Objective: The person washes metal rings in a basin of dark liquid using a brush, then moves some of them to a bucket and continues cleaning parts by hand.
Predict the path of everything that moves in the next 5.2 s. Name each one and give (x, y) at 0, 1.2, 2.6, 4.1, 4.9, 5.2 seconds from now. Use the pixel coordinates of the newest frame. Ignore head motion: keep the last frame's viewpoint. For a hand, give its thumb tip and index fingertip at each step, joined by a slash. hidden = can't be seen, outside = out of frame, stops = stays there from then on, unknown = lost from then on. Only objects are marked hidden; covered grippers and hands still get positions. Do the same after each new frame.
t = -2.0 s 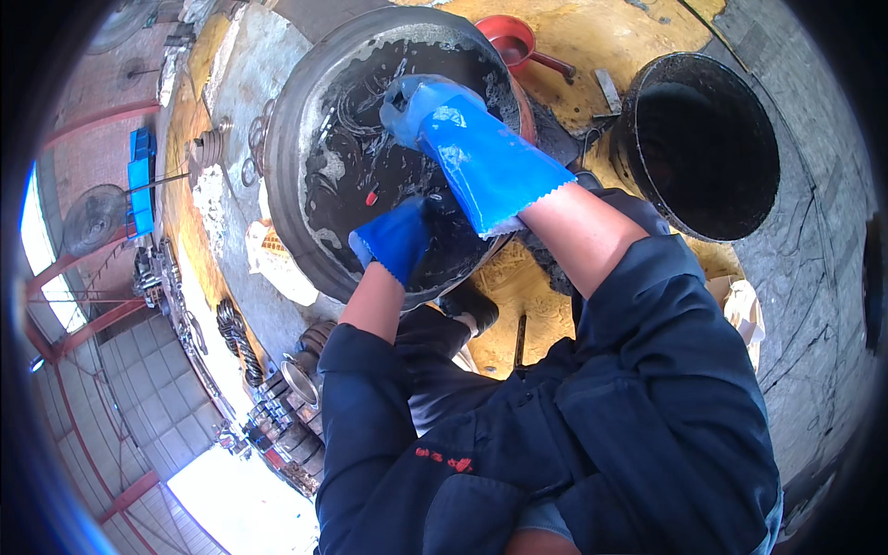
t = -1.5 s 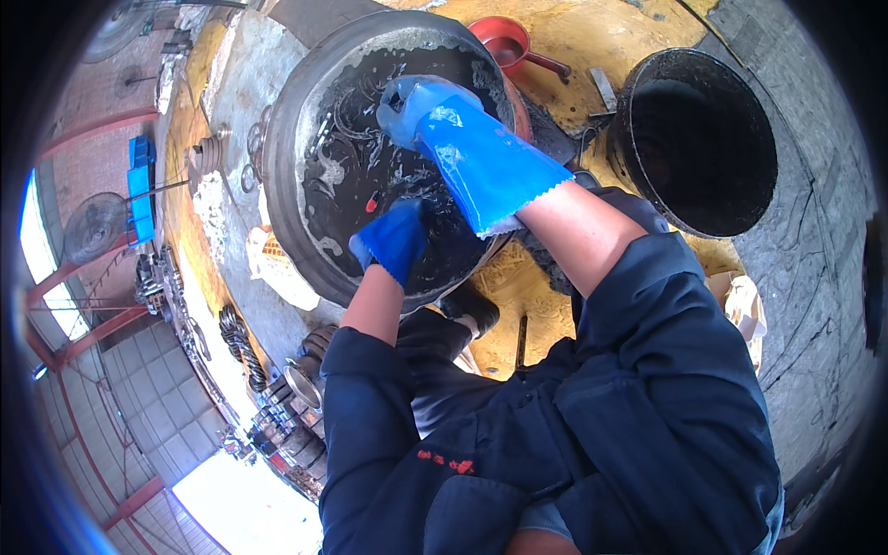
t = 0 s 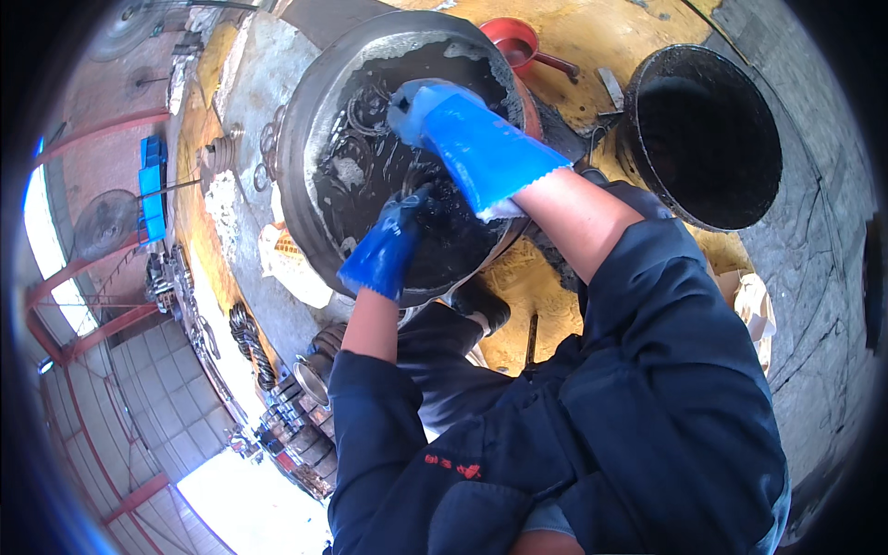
bunch of metal rings: (423, 191) (359, 202) (367, 197) (376, 199) stops
left hand: (416, 190)/(425, 189) (337, 215)/(346, 196) (357, 201)/(357, 192) (364, 203)/(364, 197) (366, 201)/(362, 189) (364, 201)/(362, 190)
right hand: (394, 117)/(404, 108) (402, 98)/(367, 133) (377, 158)/(378, 161) (386, 165)/(385, 164) (389, 162)/(389, 163) (391, 157)/(391, 159)

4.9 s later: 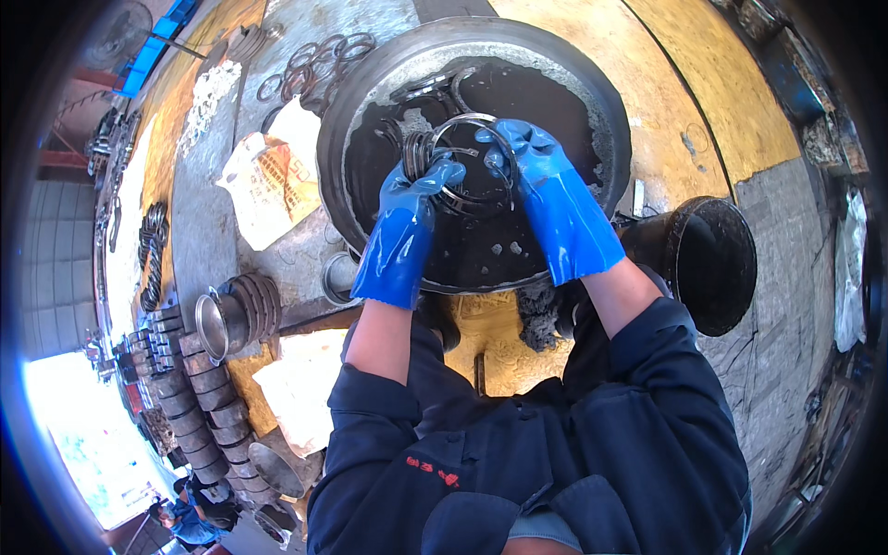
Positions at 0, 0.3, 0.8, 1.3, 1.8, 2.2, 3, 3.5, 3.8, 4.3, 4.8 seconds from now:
bunch of metal rings: (455, 166) (454, 168) (436, 165) (431, 170) (445, 183) (444, 180) (438, 175) (415, 166) (441, 167) stops
dark metal ring: (473, 157) (477, 150) (513, 136) hidden hidden hidden hidden hidden hidden hidden hidden
left hand: (446, 167)/(443, 154) (441, 166)/(439, 154) (400, 163)/(412, 151) (381, 160)/(406, 148) (438, 176)/(436, 168) (437, 179)/(434, 172) (401, 163)/(427, 154) (362, 162)/(385, 156) (420, 162)/(440, 151) (424, 170)/(425, 168) (419, 168)/(428, 163)
right hand: (497, 148)/(489, 149) (503, 145)/(493, 147) (523, 116)/(510, 119) (478, 156)/(480, 176) (490, 189)/(472, 183) (482, 165)/(483, 180) (495, 158)/(486, 169) (468, 160)/(462, 187) (473, 171)/(477, 186) (482, 151)/(476, 160) (482, 148)/(474, 156)

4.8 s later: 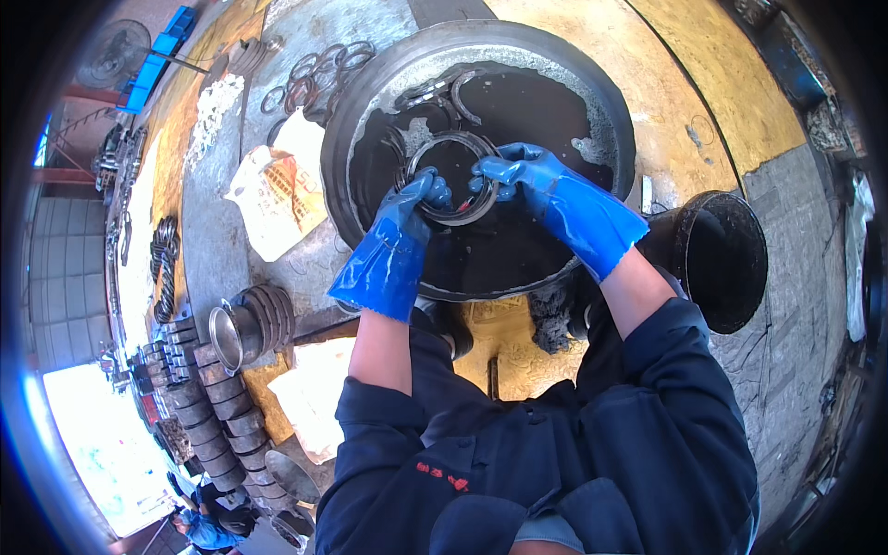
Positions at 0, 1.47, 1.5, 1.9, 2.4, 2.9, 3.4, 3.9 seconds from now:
bunch of metal rings: (451, 178) (436, 171) (434, 170) (426, 161) (444, 171) (458, 177) (462, 180) (467, 188)
dark metal ring: hidden hidden hidden hidden (506, 167) (525, 147) (528, 143) (530, 138)
silver metal ring: (458, 179) (492, 134) (500, 128) hidden hidden hidden hidden hidden
left hand: (424, 177)/(433, 171) (413, 173)/(422, 155) (409, 171)/(420, 153) (373, 177)/(390, 150) (410, 176)/(430, 160) (439, 186)/(444, 170) (438, 191)/(442, 169) (454, 202)/(453, 170)
right hand: (485, 154)/(477, 162) (531, 114)/(520, 116) (534, 110)/(523, 113) (511, 132)/(497, 144) (488, 154)/(478, 155) (493, 149)/(492, 150) (497, 151)/(495, 146) (501, 148)/(499, 145)

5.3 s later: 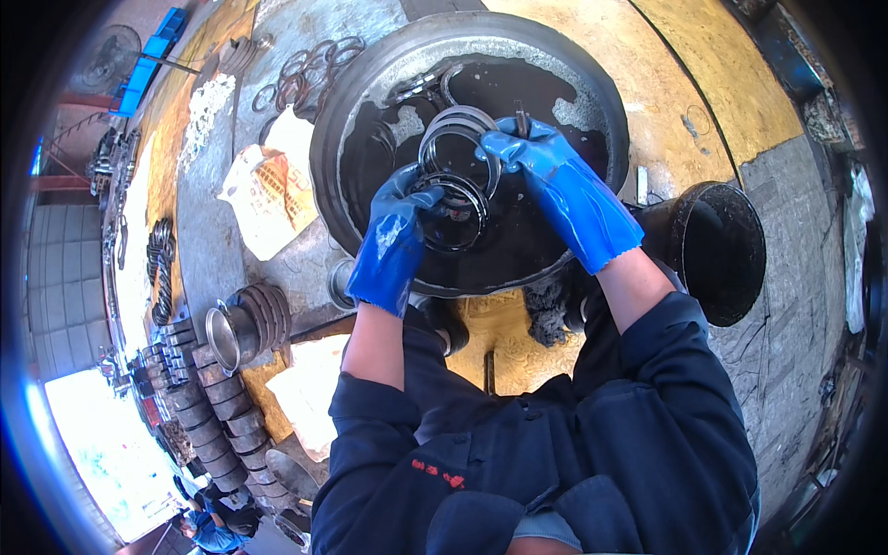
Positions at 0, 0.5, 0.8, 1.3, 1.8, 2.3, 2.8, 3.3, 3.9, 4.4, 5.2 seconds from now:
bunch of metal rings: (455, 187) (447, 195) (427, 184) (439, 174) (451, 176) (435, 167) (430, 160) (411, 166) (435, 176) (444, 168) (434, 168)
dark metal ring: (522, 133) (508, 137) (538, 118) (527, 120) (511, 136) (518, 142) (525, 147) (532, 152) (491, 159) (504, 136) (496, 136)
silver metal ring: (461, 157) (455, 162) (481, 130) (464, 150) (458, 177) (441, 168) (443, 158) (413, 165) hidden hidden hidden
left hand: (438, 189)/(433, 165) (424, 193)/(423, 169) (400, 178)/(397, 162) (404, 174)/(415, 164) (402, 164)/(427, 153) (381, 174)/(404, 151) (406, 177)/(391, 157) (365, 172)/(380, 155) (402, 172)/(408, 162) (425, 173)/(423, 160) (399, 174)/(397, 153)
right hand: (487, 141)/(484, 136) (477, 156)/(475, 149) (509, 116)/(507, 111) (514, 116)/(496, 118) (496, 140)/(479, 142) (488, 137)/(487, 157) (480, 160)/(487, 164) (515, 99)/(496, 108) (474, 154)/(456, 160) (475, 154)/(478, 155) (474, 166)/(472, 151)

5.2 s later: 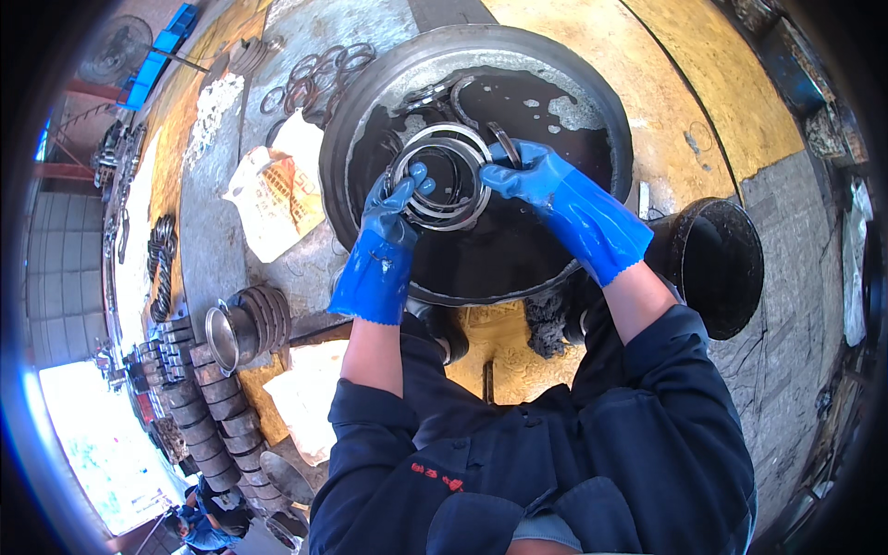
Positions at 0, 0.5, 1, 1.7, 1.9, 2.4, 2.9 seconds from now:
bunch of metal rings: (443, 178) (448, 176) (462, 171) (434, 171) (425, 166) (426, 163) (443, 171)
dark metal ring: (505, 148) (510, 155) (515, 145) (523, 130) (549, 161) (513, 172) (507, 154)
left hand: (408, 182)/(406, 161) (414, 183)/(416, 159) (433, 177)/(424, 160) (414, 180)/(406, 164) (377, 182)/(391, 159) (384, 182)/(407, 149) (408, 176)/(428, 159)
right hand: (483, 177)/(481, 162) (486, 173)/(484, 165) (505, 157)/(500, 157) (552, 110)/(528, 106) (546, 109)/(527, 114) (494, 144)/(479, 161) (489, 147)/(477, 152)

